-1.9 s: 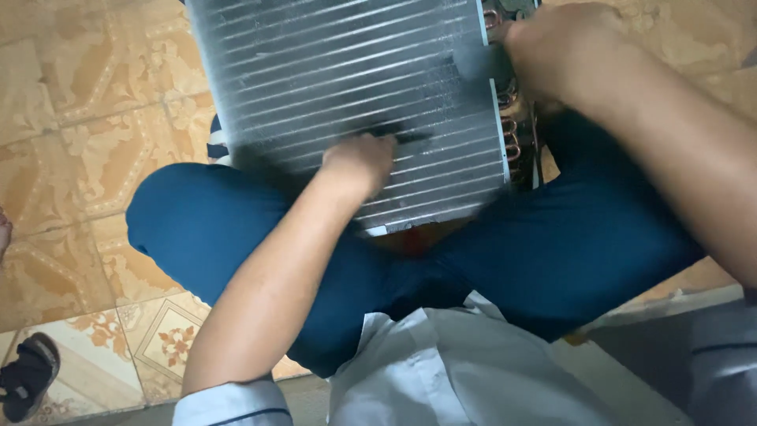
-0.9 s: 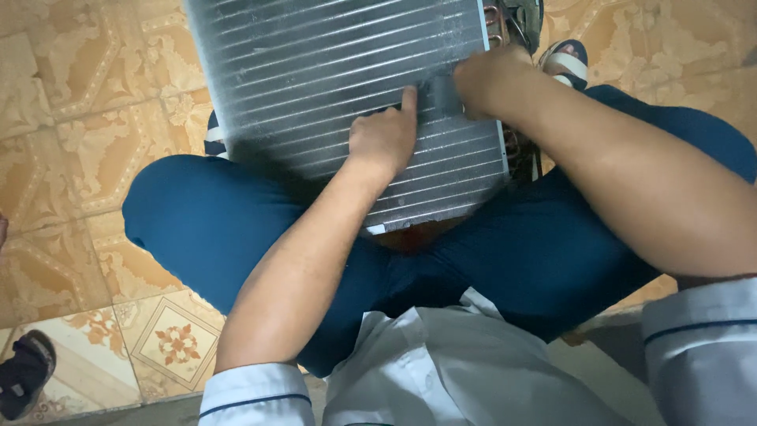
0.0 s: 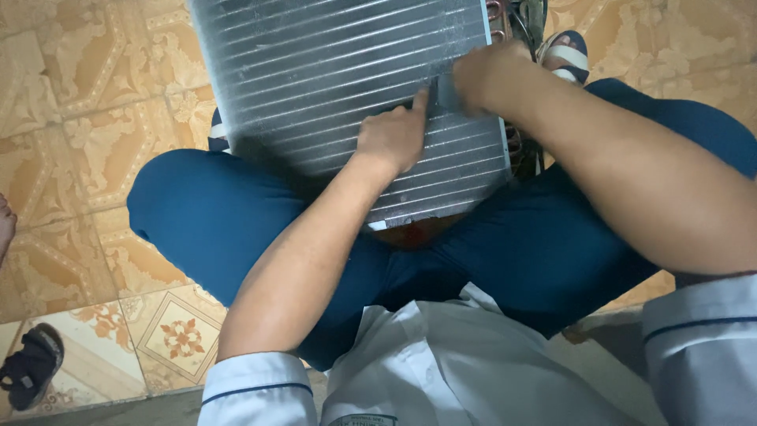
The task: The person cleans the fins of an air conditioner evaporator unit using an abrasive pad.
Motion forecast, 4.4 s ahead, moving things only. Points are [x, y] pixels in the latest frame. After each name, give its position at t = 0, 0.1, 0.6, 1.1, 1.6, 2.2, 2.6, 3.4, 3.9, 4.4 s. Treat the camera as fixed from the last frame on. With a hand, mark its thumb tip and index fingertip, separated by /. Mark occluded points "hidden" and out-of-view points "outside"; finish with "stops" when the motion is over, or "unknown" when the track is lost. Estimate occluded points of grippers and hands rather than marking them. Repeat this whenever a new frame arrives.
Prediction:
gray abrasive pad: [448, 90] [447, 90] [445, 90] [445, 90] [442, 90] [442, 90] [442, 91] [442, 85] [444, 88] [430, 80]
thin dark metal blade: [429, 101] [430, 100] [428, 108] [426, 111] [428, 112] [431, 113] stops
left hand: [404, 130]/[417, 88] [408, 134]/[419, 94] [426, 172]/[422, 123] [418, 186]/[422, 135] [431, 182]/[427, 136] [437, 177]/[433, 137] [437, 185]/[431, 138] stops
right hand: [486, 97]/[486, 91] [486, 95]/[488, 89] [488, 96]/[486, 89] [484, 95]/[485, 84] [480, 92]/[478, 84] [475, 94]/[475, 84] [474, 96]/[475, 87] [470, 103]/[470, 92] [463, 99]/[472, 117] [464, 91]/[467, 102]

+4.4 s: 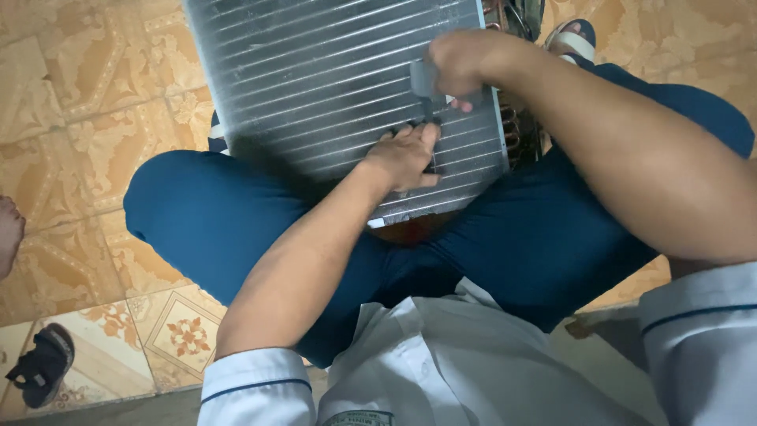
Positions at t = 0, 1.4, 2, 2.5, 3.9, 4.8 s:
gray abrasive pad: [423, 78] [431, 85] [431, 85] [430, 84] [434, 93] [436, 98]
right hand: [457, 88]/[461, 99] [454, 81]/[457, 74] [451, 87]/[453, 72] [456, 93]/[454, 73] [460, 90]/[458, 93] [452, 92]/[457, 91]

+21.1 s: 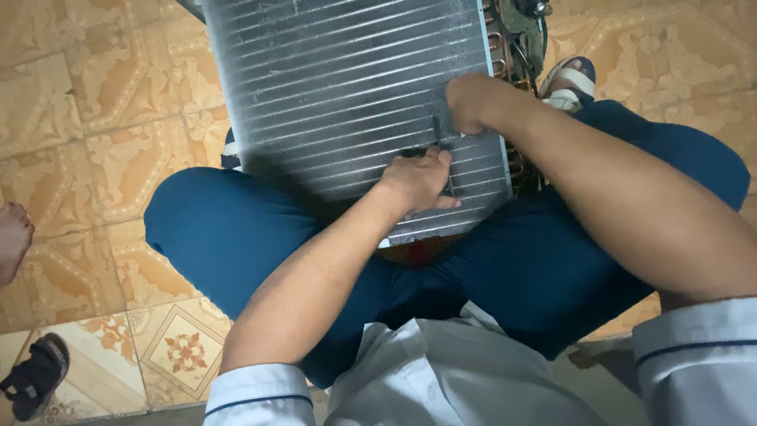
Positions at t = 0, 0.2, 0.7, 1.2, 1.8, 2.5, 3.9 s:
gray abrasive pad: [447, 117] [445, 117] [445, 117] [442, 117] [457, 152] [515, 27] [466, 101]
left hand: [453, 207]/[436, 167] [455, 204]/[436, 163] [457, 204]/[438, 161] [452, 206]/[436, 164] [445, 204]/[439, 168] [435, 205]/[437, 177] [446, 209]/[442, 180]
right hand: [478, 120]/[473, 119] [475, 120]/[472, 122] [473, 124]/[470, 125] [466, 120]/[469, 121] [507, 127]/[462, 109] [538, 16]/outside [494, 88]/[488, 88]

